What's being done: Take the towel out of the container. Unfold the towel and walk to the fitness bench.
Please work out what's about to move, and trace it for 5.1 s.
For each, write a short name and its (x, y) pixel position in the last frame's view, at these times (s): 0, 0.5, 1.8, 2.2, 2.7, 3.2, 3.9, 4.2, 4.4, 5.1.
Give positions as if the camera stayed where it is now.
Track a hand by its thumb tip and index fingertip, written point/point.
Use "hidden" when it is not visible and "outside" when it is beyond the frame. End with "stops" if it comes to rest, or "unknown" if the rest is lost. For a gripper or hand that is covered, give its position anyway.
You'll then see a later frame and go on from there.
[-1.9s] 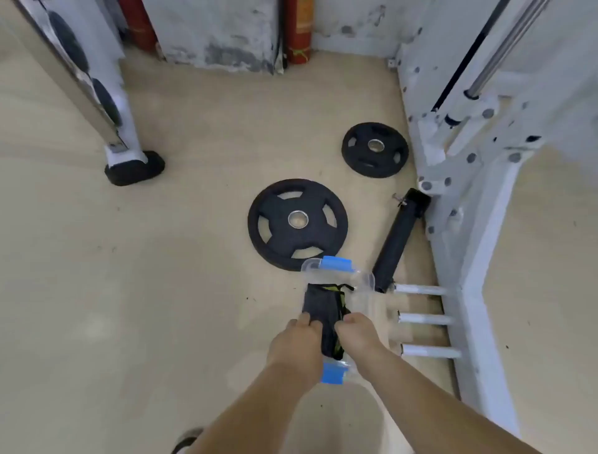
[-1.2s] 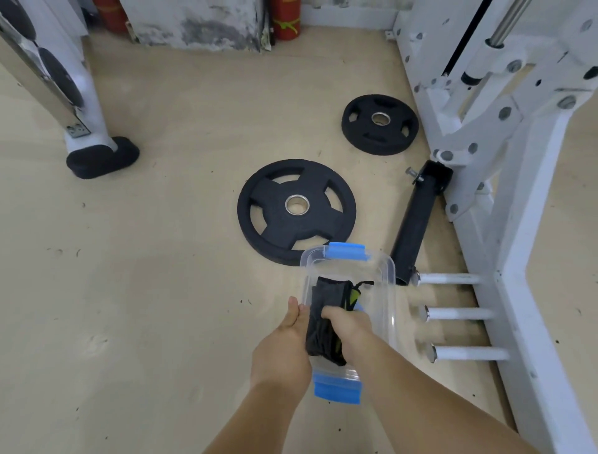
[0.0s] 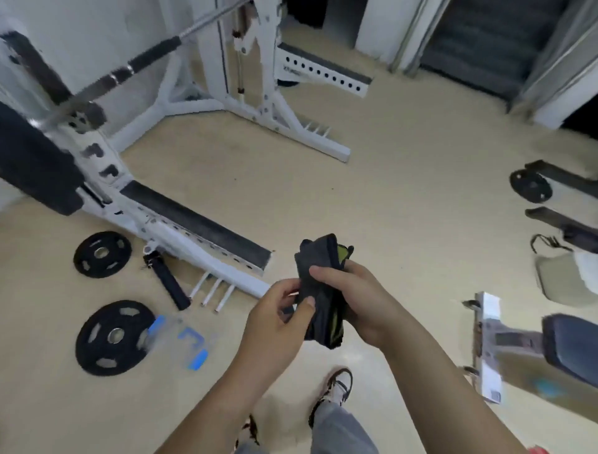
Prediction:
gray and green towel: (323, 288) outside outside outside outside outside outside outside outside outside
left hand: (311, 297)/(312, 282) outside outside outside outside outside outside outside outside outside
right hand: (312, 273)/(308, 271) outside outside outside outside outside outside outside outside outside

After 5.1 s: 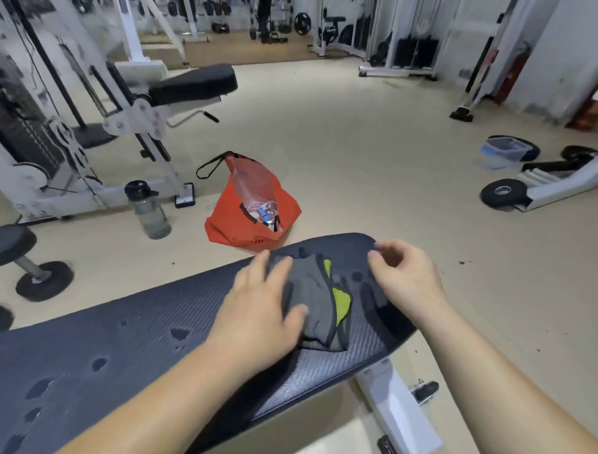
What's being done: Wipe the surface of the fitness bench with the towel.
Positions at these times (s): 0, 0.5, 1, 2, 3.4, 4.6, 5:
gray and green towel: (310, 302) (346, 280) (349, 245) (340, 279) (358, 324) (226, 318) (181, 325)
left hand: (308, 307)/(291, 253) (344, 311)/(353, 276) (348, 270)/(358, 243) (348, 316)/(359, 281) (338, 361)/(364, 327) (229, 358)/(242, 316) (192, 367)/(201, 321)
right hand: (372, 253)/(371, 249) (420, 275)/(405, 277) (430, 271)/(404, 270) (434, 268)/(404, 270) (403, 274)/(399, 275) (277, 299)/(284, 306) (265, 308)/(271, 317)

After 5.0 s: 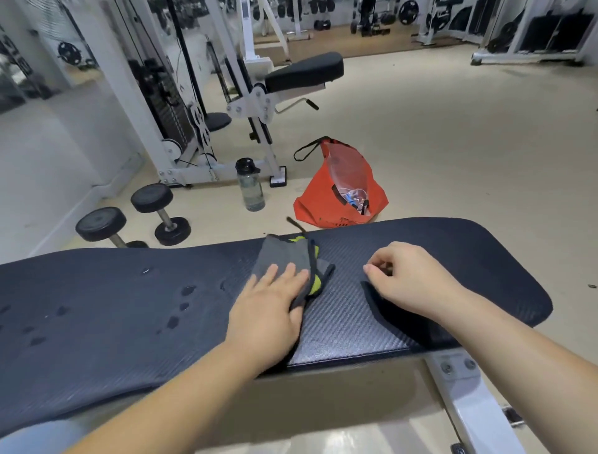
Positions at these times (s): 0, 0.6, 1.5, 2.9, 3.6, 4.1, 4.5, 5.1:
gray and green towel: (292, 265) (332, 273) (277, 330) (217, 262) (212, 302) (225, 260) (160, 312) (155, 313)
left hand: (297, 301)/(306, 267) (336, 310)/(352, 273) (232, 361)/(274, 331) (217, 288)/(231, 256) (155, 321)/(186, 299) (90, 321)/(123, 309) (57, 349)/(93, 334) (78, 333)/(105, 320)
right hand: (366, 265)/(370, 275) (354, 262)/(371, 276) (305, 283)/(318, 300) (257, 256)/(257, 257) (197, 313)/(227, 306) (186, 281)/(218, 253) (133, 355)/(160, 331) (133, 354)/(166, 320)

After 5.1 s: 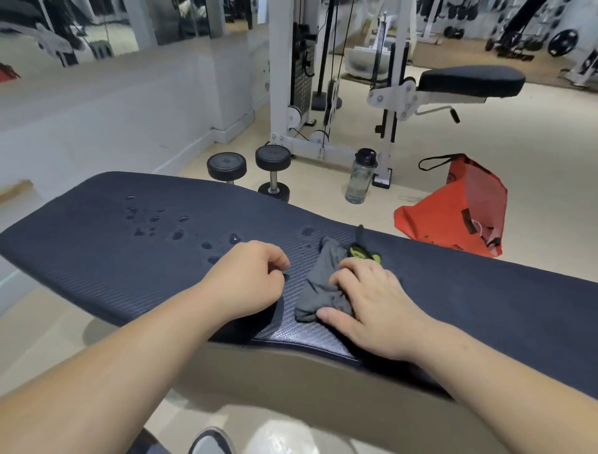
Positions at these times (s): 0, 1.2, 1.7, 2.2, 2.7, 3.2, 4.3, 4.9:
gray and green towel: (338, 279) (281, 260) (275, 260) (288, 260) (286, 242) (262, 213) (151, 283) (209, 294)
left hand: (272, 269)/(291, 266) (221, 255)/(228, 264) (203, 256)/(214, 260) (246, 269)/(270, 264) (299, 266)/(297, 231) (267, 226)/(267, 205) (132, 308)/(151, 269) (183, 333)/(217, 294)
right hand: (323, 312)/(334, 288) (252, 290)/(252, 254) (242, 292)/(247, 256) (252, 311)/(250, 265) (326, 228)/(320, 229) (324, 225)/(322, 216) (239, 262)/(242, 257) (246, 256)/(249, 250)

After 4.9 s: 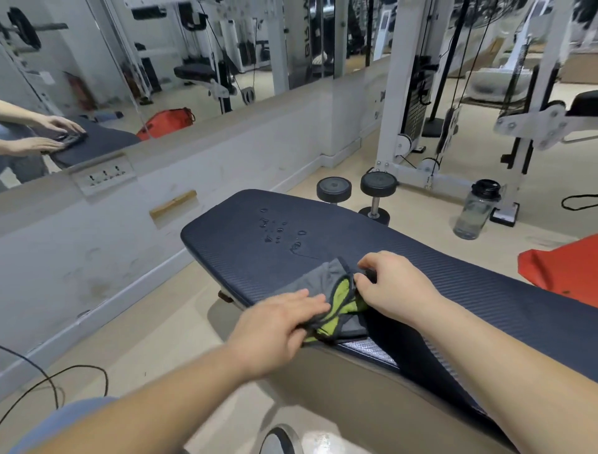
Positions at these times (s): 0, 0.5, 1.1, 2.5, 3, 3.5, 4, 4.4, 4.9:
gray and green towel: (322, 301) (319, 293) (306, 248) (282, 244) (263, 244) (254, 242) (268, 221) (272, 203) (230, 222)
left hand: (299, 329)/(328, 302) (295, 304)/(324, 286) (311, 270)/(332, 247) (191, 259)/(210, 249) (202, 252)/(213, 244) (201, 253)/(211, 244) (199, 253)/(210, 245) (197, 250)/(197, 236) (184, 261)/(192, 238)
right hand: (357, 274)/(358, 269) (352, 271)/(352, 260) (331, 247)/(329, 237) (269, 270)/(266, 243) (245, 262)/(255, 238) (239, 262)/(247, 234) (251, 236)/(258, 217) (251, 208)/(263, 194) (221, 236)/(222, 219)

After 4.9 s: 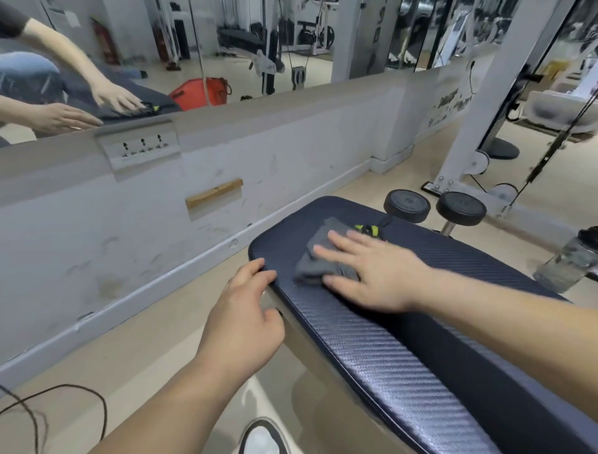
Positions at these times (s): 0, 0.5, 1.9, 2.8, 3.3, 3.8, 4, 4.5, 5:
gray and green towel: (335, 253) (310, 266) (388, 297) (546, 403) (535, 399) (453, 332) (321, 270) (313, 263) (335, 237)
left hand: (263, 306)/(274, 267) (237, 304)/(264, 283) (297, 297)/(327, 268) (479, 419)/(521, 411) (546, 280)/(532, 291) (487, 379)/(484, 325) (356, 287)/(345, 254) (339, 291)/(334, 261) (358, 256)/(356, 230)
right hand: (326, 275)/(317, 242) (296, 303)/(288, 262) (367, 331)/(360, 281) outside/(523, 354) (595, 348)/(583, 350) (533, 328)/(516, 313) (505, 333)/(490, 315) (461, 321)/(451, 294) (448, 262)/(451, 250)

